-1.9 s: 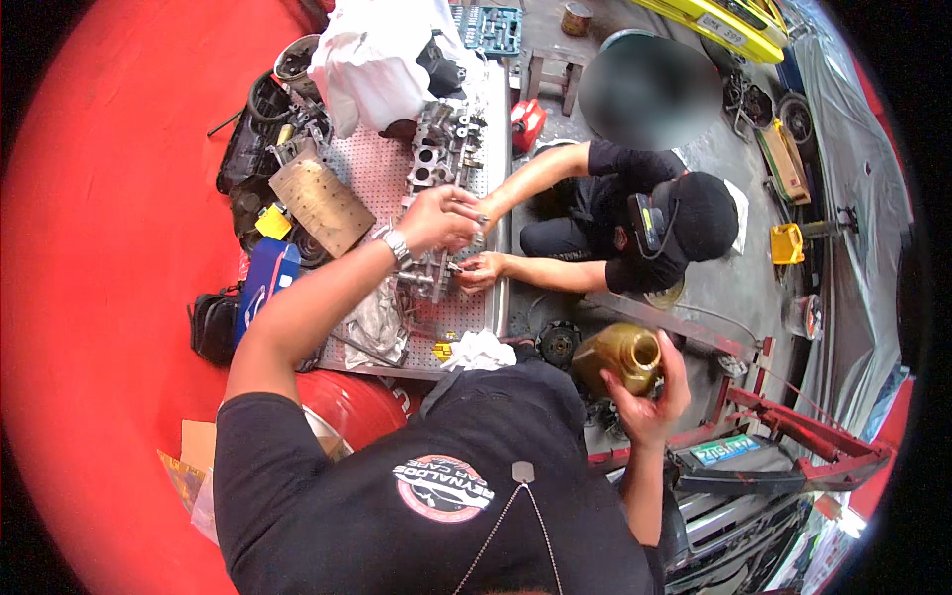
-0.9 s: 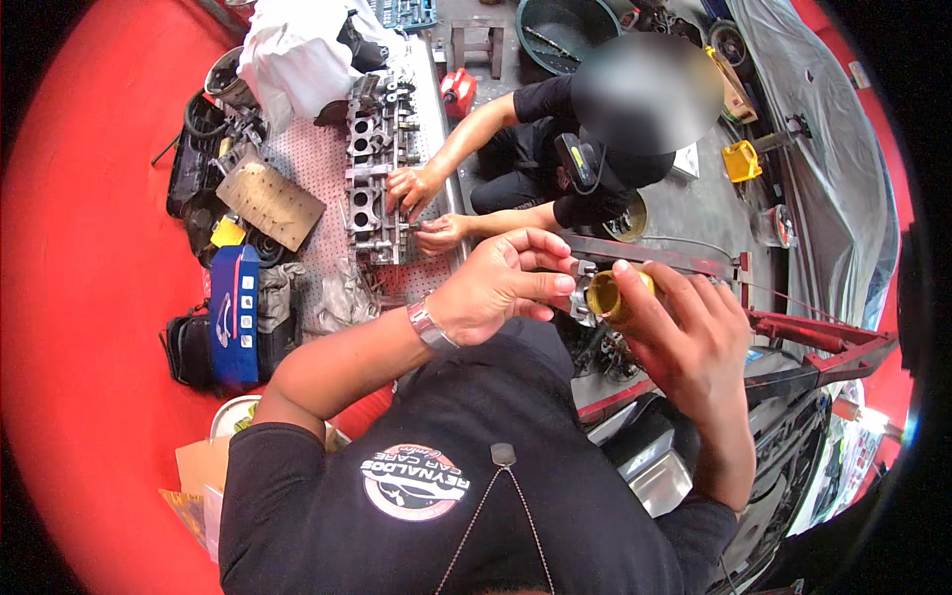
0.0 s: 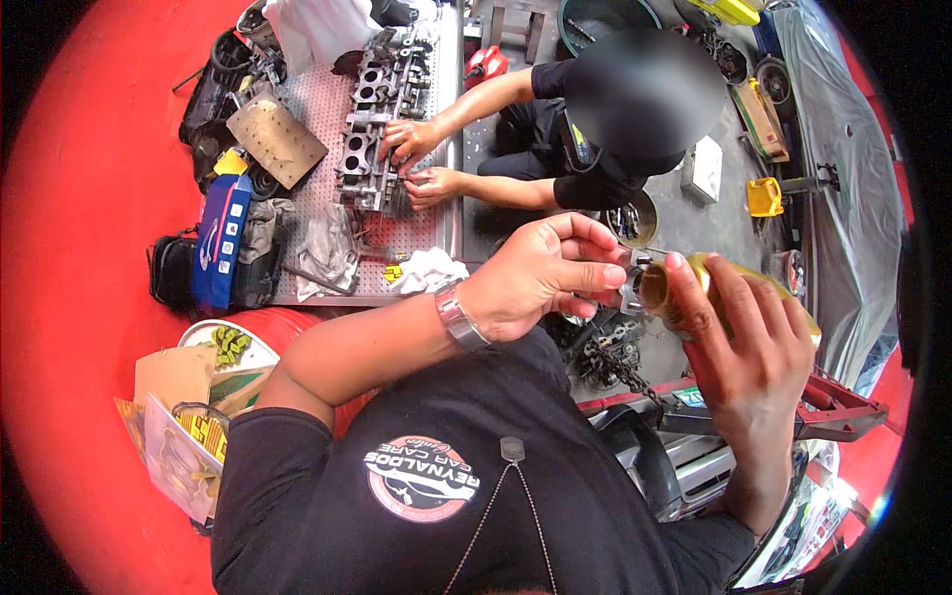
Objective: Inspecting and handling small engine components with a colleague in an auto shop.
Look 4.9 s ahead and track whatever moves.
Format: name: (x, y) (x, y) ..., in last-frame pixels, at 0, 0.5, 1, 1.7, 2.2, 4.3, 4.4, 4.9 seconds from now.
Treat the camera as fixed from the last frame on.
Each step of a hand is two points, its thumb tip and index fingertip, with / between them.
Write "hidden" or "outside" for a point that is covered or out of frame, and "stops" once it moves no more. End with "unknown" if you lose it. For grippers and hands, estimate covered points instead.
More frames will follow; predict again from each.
gold plastic oil bottle: (714, 297) (737, 303) (743, 301) (741, 302) (739, 303) (703, 337) (702, 335) (696, 331)
silver camshaft bearing cap: (634, 281) (661, 291) (667, 289) (681, 293) (684, 296) (628, 306) (626, 302) (625, 270)
left hand: (618, 273)/(609, 248) (646, 283)/(638, 258) (654, 283)/(646, 260) (667, 285)/(661, 266) (667, 288)/(661, 271) (616, 297)/(616, 296) (612, 292)/(614, 293) (615, 270)/(610, 247)
right hand: (706, 334)/(686, 261) (729, 341)/(713, 272) (738, 336)/(719, 270) (745, 339)/(736, 273) (743, 339)/(740, 274) (690, 352)/(729, 307) (689, 352)/(727, 307) (681, 348)/(722, 305)

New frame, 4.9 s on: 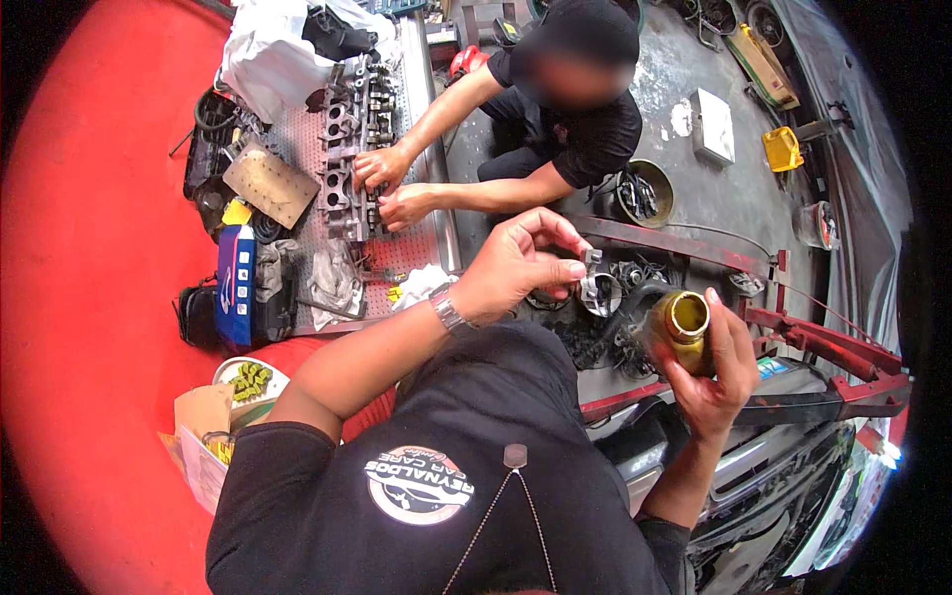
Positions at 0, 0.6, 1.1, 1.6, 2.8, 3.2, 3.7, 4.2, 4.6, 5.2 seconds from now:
gold plastic oil bottle: (680, 329) (685, 334) (686, 341) (675, 338) (649, 333) (632, 333) (625, 324) (622, 330) (614, 327) (613, 328)
silver camshaft bearing cap: (591, 268) (609, 276) (615, 276) (620, 283) (541, 259) (514, 258) (500, 252) (510, 264) (490, 259) (465, 241)
left hand: (577, 270)/(571, 245) (589, 282)/(586, 261) (595, 284)/(589, 265) (594, 294)/(593, 272) (523, 259)/(520, 240) (499, 259)/(496, 242) (485, 254)/(480, 242) (496, 262)/(490, 254) (479, 261)/(471, 252) (453, 247)/(447, 240)
right hand: (668, 349)/(708, 295) (671, 353)/(717, 305) (670, 356)/(719, 311) (660, 353)/(708, 309) (636, 353)/(679, 303) (616, 350)/(661, 300) (616, 338)/(657, 285) (611, 342)/(655, 292) (607, 338)/(648, 288) (605, 337)/(648, 287)

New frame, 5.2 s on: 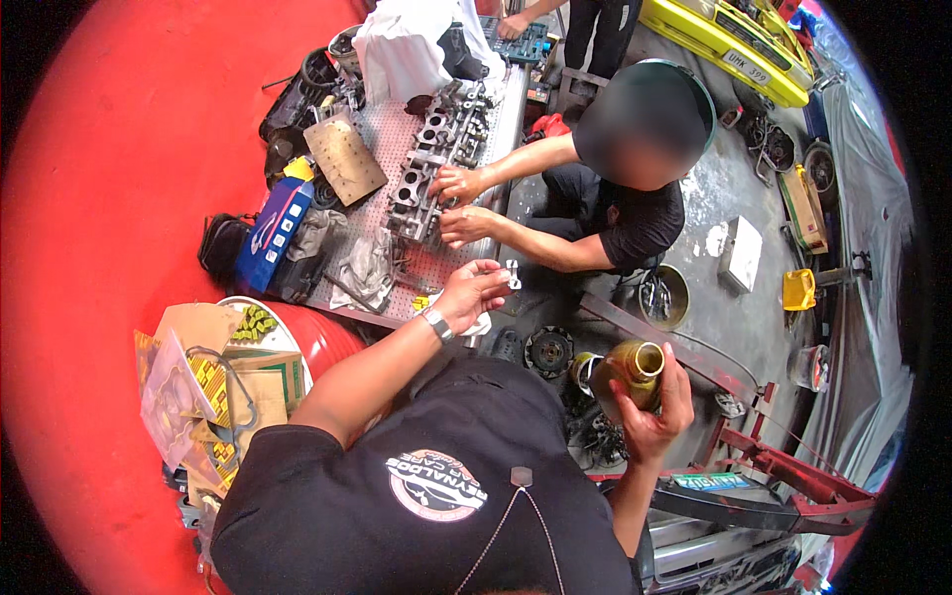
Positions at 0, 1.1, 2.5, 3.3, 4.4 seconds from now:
gold plastic oil bottle: (629, 375) (626, 374) (605, 378) (580, 332) (561, 327)
silver camshaft bearing cap: (513, 274) (499, 263) (482, 262) hidden hidden
left hand: (502, 275)/(497, 268) (491, 262)/(483, 258) (477, 273)/(470, 269) (475, 194)/(470, 188) (459, 146)/(465, 148)
right hand: (619, 383)/(668, 345) (615, 380)/(664, 342) (597, 391)/(646, 356) (574, 350)/(623, 305) (552, 341)/(607, 302)

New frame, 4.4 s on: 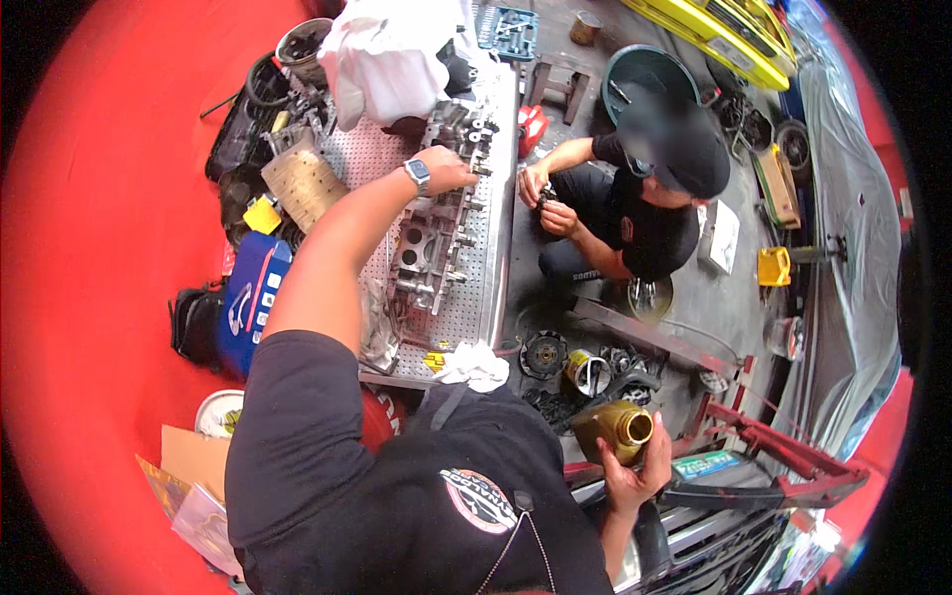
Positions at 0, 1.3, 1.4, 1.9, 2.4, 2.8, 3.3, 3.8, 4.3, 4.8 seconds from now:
gold plastic oil bottle: (614, 431) (679, 434) (683, 440) (709, 465) (722, 470) stops
silver camshaft bearing cap: hidden (647, 407) (654, 415) (671, 435) (679, 439) stops
left hand: (458, 181)/(464, 181) (641, 406)/(639, 377) (649, 412)/(646, 382) (669, 431)/(665, 404) (676, 435)/(672, 409) stops
right hand: (604, 440)/(658, 413) (668, 452)/(686, 420) (679, 455)/(692, 424) (704, 473)/(713, 445) (713, 478)/(718, 449) stops

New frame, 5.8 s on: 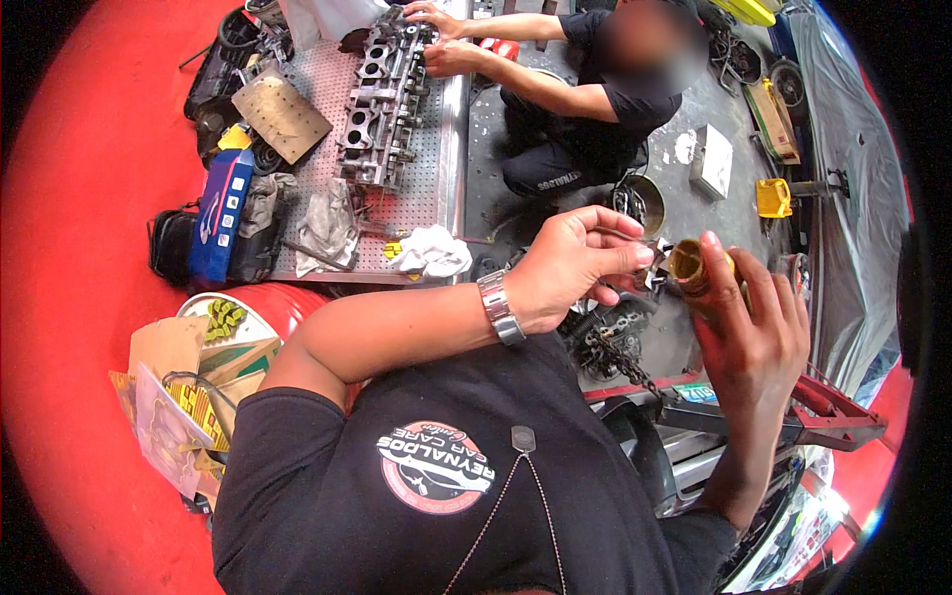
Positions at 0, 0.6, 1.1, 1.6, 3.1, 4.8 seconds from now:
gold plastic oil bottle: (711, 280) (672, 295) (664, 305) (654, 305) (665, 309) (608, 304)
silver camshaft bearing cap: (657, 265) (584, 248) (552, 239) (556, 214) (577, 161) hidden
left hand: (645, 252)/(637, 238) (580, 241)/(575, 237) (548, 232)/(545, 230) (553, 214)/(546, 197) (566, 162)/(560, 154) (416, 247)/(411, 245)
right hand: (716, 311)/(713, 239) (658, 307)/(699, 259) (648, 313)/(691, 272) (637, 314)/(682, 273) (640, 315)/(696, 284) (607, 304)/(652, 257)

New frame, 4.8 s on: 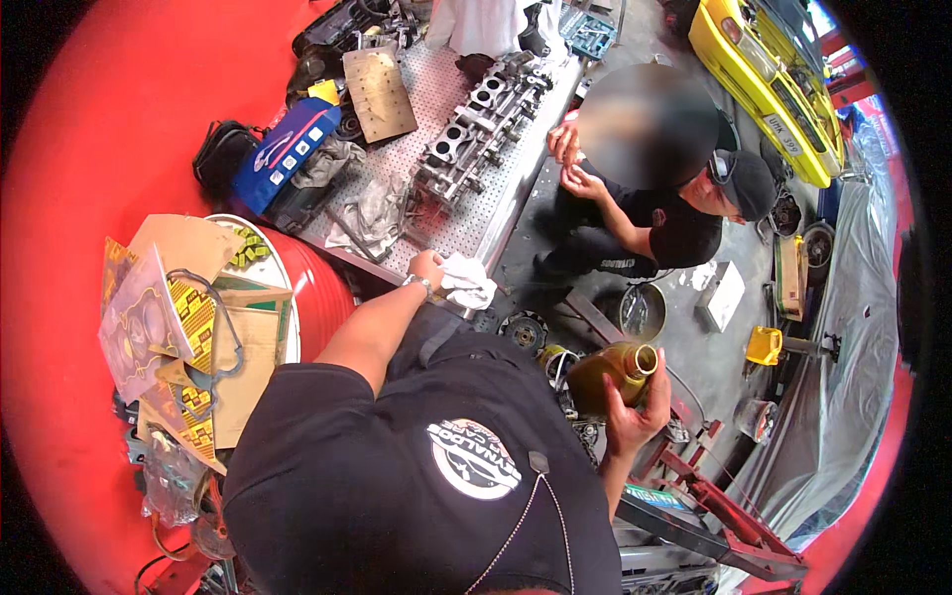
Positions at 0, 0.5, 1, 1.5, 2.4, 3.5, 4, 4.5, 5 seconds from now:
gold plastic oil bottle: (613, 378) (591, 355) (574, 330) (494, 256) (449, 231) stops
small white rag: (466, 280) (446, 278) (428, 262) (427, 281) (430, 295) (443, 293) (460, 295) (473, 294) (534, 345)
left hand: (444, 270)/(440, 267) (408, 267)/(403, 262) (390, 246)/(380, 239) (397, 303)/(396, 295) (417, 303)/(420, 301) (435, 301)/(444, 296) (457, 303)/(459, 293) (476, 310)/(479, 290) (435, 233)/(432, 214)
right hand: (609, 378)/(661, 351) (580, 366)/(626, 339) (565, 339)/(592, 315) (486, 270)/(491, 238) (440, 244)/(443, 212) (454, 313)/(452, 277) (479, 309)/(470, 301) (488, 308)/(490, 286) (549, 344)/(552, 339)

